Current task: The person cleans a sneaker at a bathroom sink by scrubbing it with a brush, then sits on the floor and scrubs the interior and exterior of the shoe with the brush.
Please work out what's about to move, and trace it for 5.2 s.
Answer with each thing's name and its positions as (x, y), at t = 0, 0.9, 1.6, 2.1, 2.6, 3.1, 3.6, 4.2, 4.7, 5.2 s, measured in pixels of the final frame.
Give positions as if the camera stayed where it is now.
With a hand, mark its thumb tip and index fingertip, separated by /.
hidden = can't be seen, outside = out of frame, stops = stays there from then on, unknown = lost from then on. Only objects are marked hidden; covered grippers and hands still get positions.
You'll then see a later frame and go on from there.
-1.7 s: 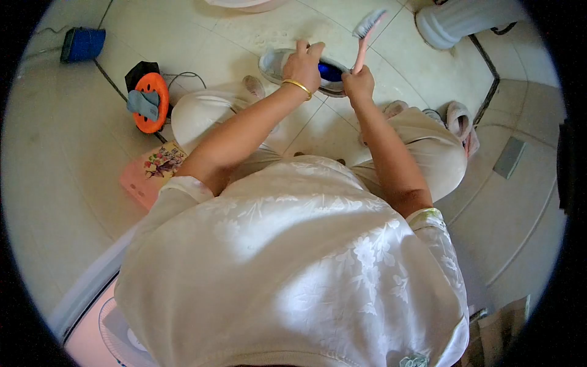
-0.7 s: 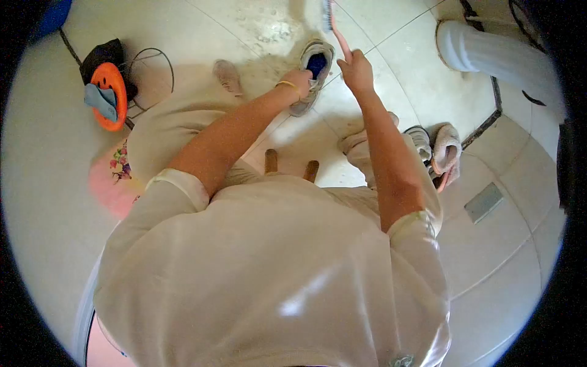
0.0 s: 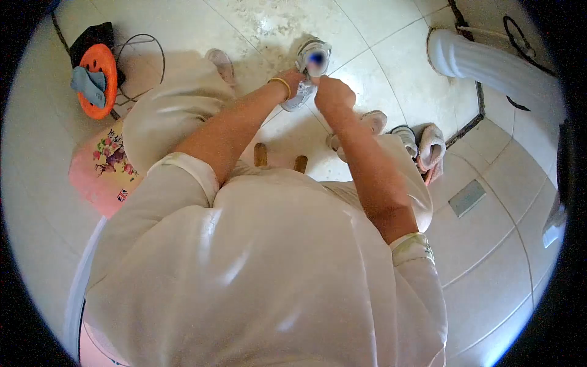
grey and white sneaker: (308, 72) (292, 63) (291, 41) (348, 48) (376, 28) (367, 35) (392, 54) (382, 42) (360, 23) (369, 32)
pink scrub brush: (317, 75) (328, 89) (322, 87) (346, 82) (423, 138) (401, 149) (387, 145) (367, 121) (385, 91) (368, 91)
left hand: (289, 88)/(303, 80) (300, 71)/(303, 69) (318, 66)/(320, 66) (392, 68)/(420, 59) (353, 2)/(379, 10) (373, 19)/(385, 18) (383, 85)/(389, 6) (382, 62)/outside (376, 38)/outside (373, 56)/outside
right hand: (323, 87)/(324, 82) (340, 104)/(335, 90) (325, 95)/(334, 100) (329, 84)/(331, 86) (431, 167)/(414, 132) (435, 174)/(421, 145) (393, 163)/(379, 154) (384, 138)/(379, 117) (408, 113)/(394, 80) (385, 109)/(375, 81)

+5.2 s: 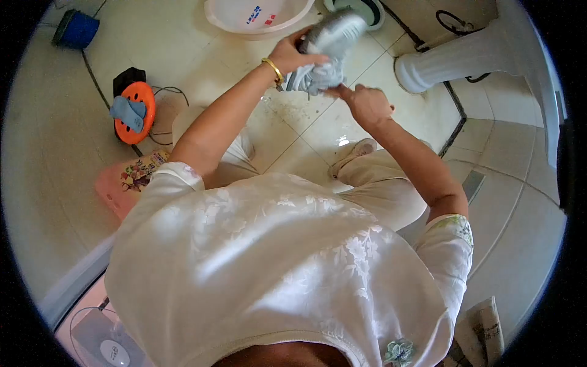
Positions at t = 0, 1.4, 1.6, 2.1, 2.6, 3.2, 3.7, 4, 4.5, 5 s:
pink scrub brush: (336, 91) (354, 78) (353, 86) (351, 101) (339, 87) (335, 112) (344, 104) (349, 100) (338, 109) (341, 108)
left hand: (326, 60)/(317, 32) (307, 36)/(320, 44) (309, 41)/(322, 48) (311, 41)/(321, 47) (294, 30)/(311, 35) (311, 43)/(310, 33) (312, 46)/(316, 44) (319, 51)/(321, 48) (322, 56)/(318, 40) (322, 60)/(317, 41)
right hand: (349, 99)/(339, 84) (373, 95)/(360, 74) (378, 96)/(362, 80) (373, 111)/(358, 96) (361, 102)/(352, 86) (347, 123)/(343, 114) (365, 118)/(354, 103) (369, 115)/(355, 93) (347, 116)/(346, 107) (350, 113)/(343, 106)

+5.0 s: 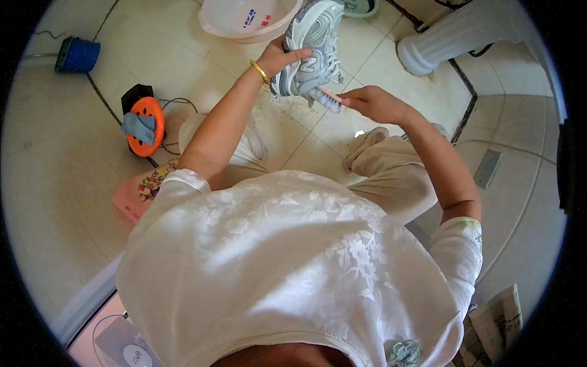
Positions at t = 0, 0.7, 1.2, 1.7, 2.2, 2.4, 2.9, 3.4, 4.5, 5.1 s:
grey and white sneaker: (310, 50) (306, 49) (305, 48) (304, 46) (300, 49) (302, 49) (302, 49) (300, 48) hidden (284, 48)
pink scrub brush: (336, 99) (330, 94) (335, 85) (340, 89) (343, 59) (332, 96) (343, 68) (342, 78) (318, 69) (309, 71)
left hand: (309, 53)/(304, 35) (306, 47)/(303, 37) (304, 45)/(302, 35) (299, 41)/(300, 36) (295, 36)/(306, 42) (297, 39)/(301, 39) (297, 41)/(302, 43) (282, 27)/(301, 31) unknown
right hand: (344, 103)/(338, 97) (348, 101)/(338, 82) (346, 91)/(341, 77) (345, 92)/(343, 103) (365, 75)/(351, 58) (341, 102)/(338, 92) (362, 75)/(350, 59) (352, 98)/(350, 86) (333, 69)/(343, 73) (329, 75)/(336, 77)

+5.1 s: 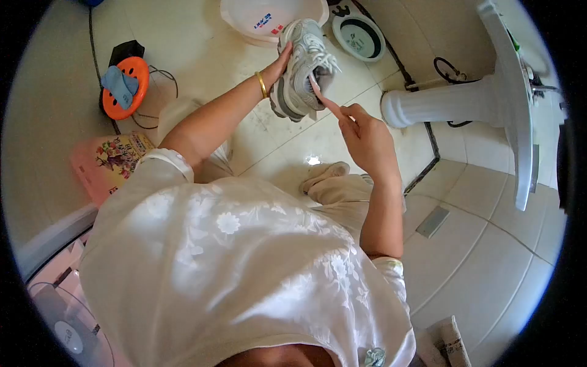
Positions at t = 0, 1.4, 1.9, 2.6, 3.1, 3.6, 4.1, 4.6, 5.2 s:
grey and white sneaker: (302, 69) (312, 71) (315, 68) (315, 71) (311, 72) (312, 75) (309, 68) (309, 70) (307, 72)
pink scrub brush: (327, 103) (343, 112) (327, 134) (332, 134) (329, 124) (328, 124) (333, 124) (337, 112) (328, 120)
left hand: (290, 40)/(315, 55) (313, 61)/(312, 57) (309, 66)/(312, 55) (311, 68)/(312, 58) (310, 65)/(307, 59) (311, 71)/(306, 63) (309, 63)/(304, 60) (305, 55)/(302, 65) (303, 59)/(304, 71)
right hand: (345, 114)/(346, 116) (366, 138)/(357, 118) (344, 146)/(330, 143) (351, 141)/(335, 140) (343, 141)/(344, 124) (346, 139)/(344, 123) (351, 137)/(340, 131) (344, 137)/(348, 122) (337, 135)/(337, 122)

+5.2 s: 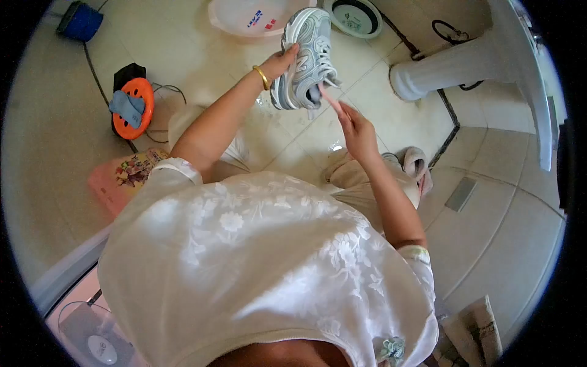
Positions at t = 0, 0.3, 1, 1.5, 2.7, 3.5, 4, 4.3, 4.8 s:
grey and white sneaker: (304, 59) (303, 59) (293, 55) (298, 63) (302, 65) (301, 60) (302, 63) (304, 64) (291, 54)
pink scrub brush: (331, 101) (323, 100) (317, 85) (313, 63) (327, 64) (325, 78) (325, 62) (326, 65) (319, 90)
left hand: (296, 46)/(302, 58) (289, 38)/(307, 52) (273, 31)/(304, 40) (279, 34)/(309, 45) (289, 36)/(308, 46) (287, 32)/(307, 45) (289, 36)/(307, 46) (293, 38)/(311, 51) (281, 33)/(299, 48)
right hand: (342, 114)/(341, 101) (331, 109)/(330, 96) (335, 97)/(335, 92) (325, 75)/(328, 75) (332, 71)/(336, 73) (335, 83)/(342, 87) (329, 66)/(336, 71) (331, 72)/(324, 60) (328, 94)/(336, 97)

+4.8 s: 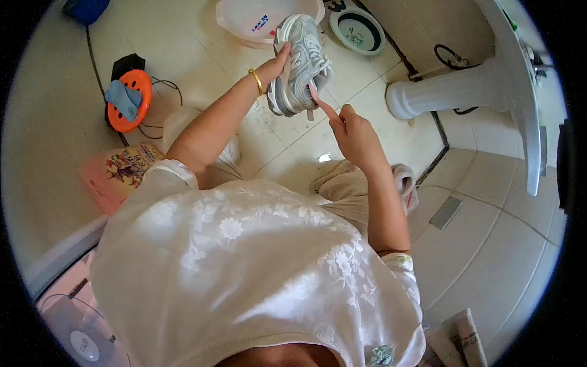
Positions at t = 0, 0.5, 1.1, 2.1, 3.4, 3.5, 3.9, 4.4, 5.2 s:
grey and white sneaker: (297, 65) (290, 67) (295, 71) (307, 78) (335, 73) (333, 74) (331, 74) (332, 79) (329, 81)
pink scrub brush: (324, 106) (348, 112) (307, 83) (369, 56) (412, 68) (410, 65) (408, 69) (402, 78) (399, 68)
left hand: (291, 43)/(305, 60) (270, 42)/(284, 62) (286, 48)/(291, 63) (302, 51)/(327, 68) (317, 68)/(333, 73) (310, 66)/(329, 71) (314, 67)/(329, 70) (299, 72)/(311, 70) (305, 65)/(321, 73)
right hand: (332, 110)/(339, 114) (367, 144)/(369, 139) (321, 114)/(321, 97) (364, 72)/(360, 79) (366, 59)/(377, 73) (368, 59)/(378, 75) (368, 60)/(375, 76) (368, 67)/(374, 81) (362, 63)/(369, 75)

